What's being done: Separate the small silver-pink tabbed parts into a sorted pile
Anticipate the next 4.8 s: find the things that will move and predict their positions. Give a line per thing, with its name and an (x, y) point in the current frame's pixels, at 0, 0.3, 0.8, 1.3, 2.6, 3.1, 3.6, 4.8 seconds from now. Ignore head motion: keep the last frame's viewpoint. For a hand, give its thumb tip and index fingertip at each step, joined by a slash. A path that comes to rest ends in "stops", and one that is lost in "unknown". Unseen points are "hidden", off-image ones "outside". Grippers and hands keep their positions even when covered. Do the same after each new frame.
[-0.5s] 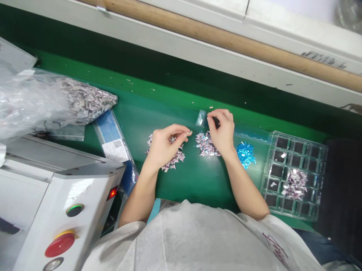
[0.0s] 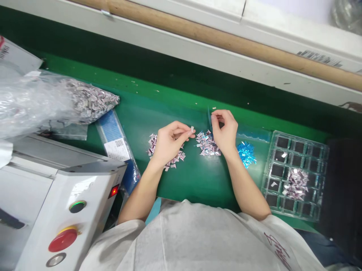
small silver-pink part: (192, 130) (192, 129) (194, 129) (194, 131) (195, 130) (195, 130) (195, 131) (199, 136)
left hand: (195, 131)/(191, 132) (194, 130)/(190, 131) (193, 131)/(191, 131) (194, 132)/(192, 131) (196, 132)/(191, 131) (197, 132)/(191, 132) (197, 132)/(191, 132) (185, 146)/(185, 139)
right hand: (214, 116)/(210, 117) (211, 117)/(209, 118) (200, 127)/(197, 131) (198, 128)/(194, 131) (199, 127)/(196, 126) (198, 128)/(196, 122) (199, 128)/(196, 122) (202, 138)/(199, 130)

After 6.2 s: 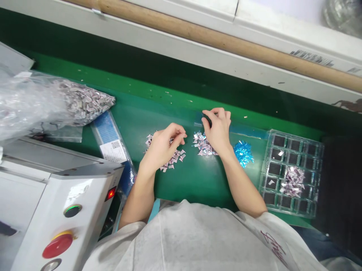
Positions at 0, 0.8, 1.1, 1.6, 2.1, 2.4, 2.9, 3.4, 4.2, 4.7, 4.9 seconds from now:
small silver-pink part: (185, 135) (189, 131) (189, 134) (188, 129) (190, 129) (189, 129) (190, 131) (196, 134) hidden hidden hidden
left hand: (184, 134)/(184, 135) (192, 135)/(192, 128) (192, 135)/(188, 129) (189, 134)/(190, 131) (189, 135)/(189, 135) (189, 135)/(188, 134) (189, 135)/(189, 136) (180, 143)/(182, 138) (181, 134)/(182, 136) (187, 135)/(181, 135) (188, 136)/(182, 136)
right hand: (205, 118)/(201, 113) (205, 117)/(202, 113) (205, 117)/(202, 114) (205, 119)/(203, 120) (191, 128)/(191, 128) (191, 129)/(190, 130) (191, 129)/(188, 127) (199, 132)/(192, 128) (204, 117)/(199, 116) (191, 129)/(188, 130) (190, 131)/(187, 133)

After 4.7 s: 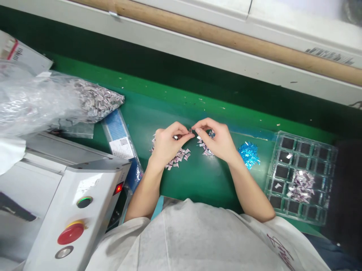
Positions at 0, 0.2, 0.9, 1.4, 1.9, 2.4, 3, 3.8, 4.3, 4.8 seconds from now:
small silver-pink part: (191, 132) (192, 132) (193, 133) (200, 131) hidden hidden hidden hidden hidden hidden
small silver-pink part: hidden hidden hidden hidden (183, 132) (194, 135) (196, 134) (193, 131) stops
left hand: (193, 135)/(187, 135) (193, 135)/(188, 135) (195, 137)/(189, 137) (183, 139)/(182, 134) (183, 131)/(187, 131) (193, 139)/(193, 138) (196, 137)/(193, 136) (193, 134)/(191, 128) stops
right hand: (197, 129)/(194, 130) (196, 130)/(192, 133) (195, 132)/(190, 125) (203, 133)/(199, 127) (208, 118)/(203, 111) (209, 116)/(205, 116) (209, 115)/(204, 115) (197, 129)/(194, 132) (198, 127)/(192, 127) (197, 130)/(195, 132)

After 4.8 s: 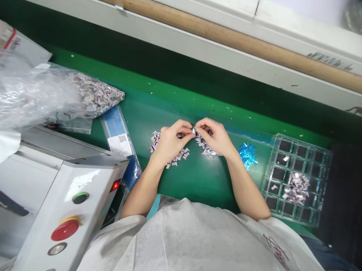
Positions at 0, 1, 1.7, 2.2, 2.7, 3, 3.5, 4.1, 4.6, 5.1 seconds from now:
small silver-pink part: hidden hidden hidden hidden (182, 136) (185, 131) (191, 129) stops
left hand: (193, 134)/(191, 129) (194, 136)/(192, 131) (194, 136)/(192, 131) (180, 134)/(180, 129) (181, 135)/(180, 137) (184, 131)/(184, 132) (191, 131)/(190, 131) (194, 132)/(193, 131) stops
right hand: (197, 129)/(195, 131) (196, 129)/(194, 130) (195, 134)/(194, 129) (201, 135)/(200, 132) (207, 118)/(203, 110) (206, 116)/(203, 112) (209, 115)/(206, 118) (195, 126)/(194, 127) stops

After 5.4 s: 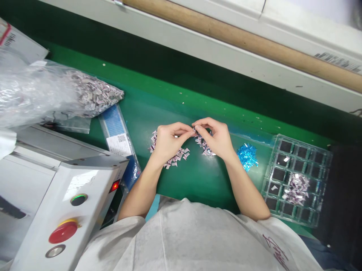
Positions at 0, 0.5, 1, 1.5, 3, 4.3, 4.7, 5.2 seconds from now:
clear film strip with blue tabs: (237, 129) (237, 129) (237, 129) (237, 129) (237, 129) (237, 129) (230, 101) (221, 120)
small silver-pink part: hidden hidden hidden (179, 132) (193, 126) hidden hidden hidden
left hand: (195, 132)/(193, 132) (188, 135)/(186, 130) (174, 132)/(176, 132) (180, 132)/(179, 132) (196, 130)/(191, 129) (198, 134)/(196, 125) (203, 147)/(197, 131) (194, 124)/(199, 119)
right hand: (195, 126)/(193, 127) (198, 131)/(197, 125) (207, 117)/(204, 108) (205, 115)/(202, 109) (194, 124)/(193, 124) (223, 121)/(219, 124) (266, 133)/(262, 128) (262, 132)/(270, 128)

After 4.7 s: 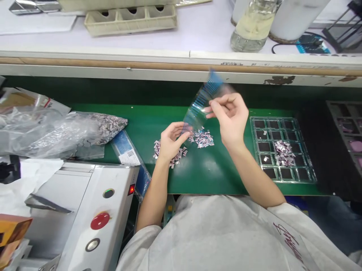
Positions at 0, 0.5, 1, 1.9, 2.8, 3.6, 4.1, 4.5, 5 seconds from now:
clear film strip with blue tabs: (203, 102) (205, 120) (197, 119) (181, 123) (178, 124) (180, 115) stops
small silver-pink part: hidden hidden hidden hidden hidden hidden (185, 148) (190, 130) (191, 126)
left hand: (191, 132)/(185, 125) (183, 124)/(186, 120) (174, 117)/(177, 114) (181, 122)/(183, 118) (180, 143)/(180, 139) (173, 128)/(176, 121) (184, 149)/(184, 147) (187, 132)/(191, 132) (195, 125)/(192, 125)
right hand: (213, 100)/(217, 103) (233, 115)/(238, 111) (223, 120)/(219, 114) (208, 120)/(205, 120) (208, 119)/(203, 117) (209, 118)/(205, 115) (208, 119)/(206, 116) (209, 118)/(205, 120) (208, 121)/(206, 117)

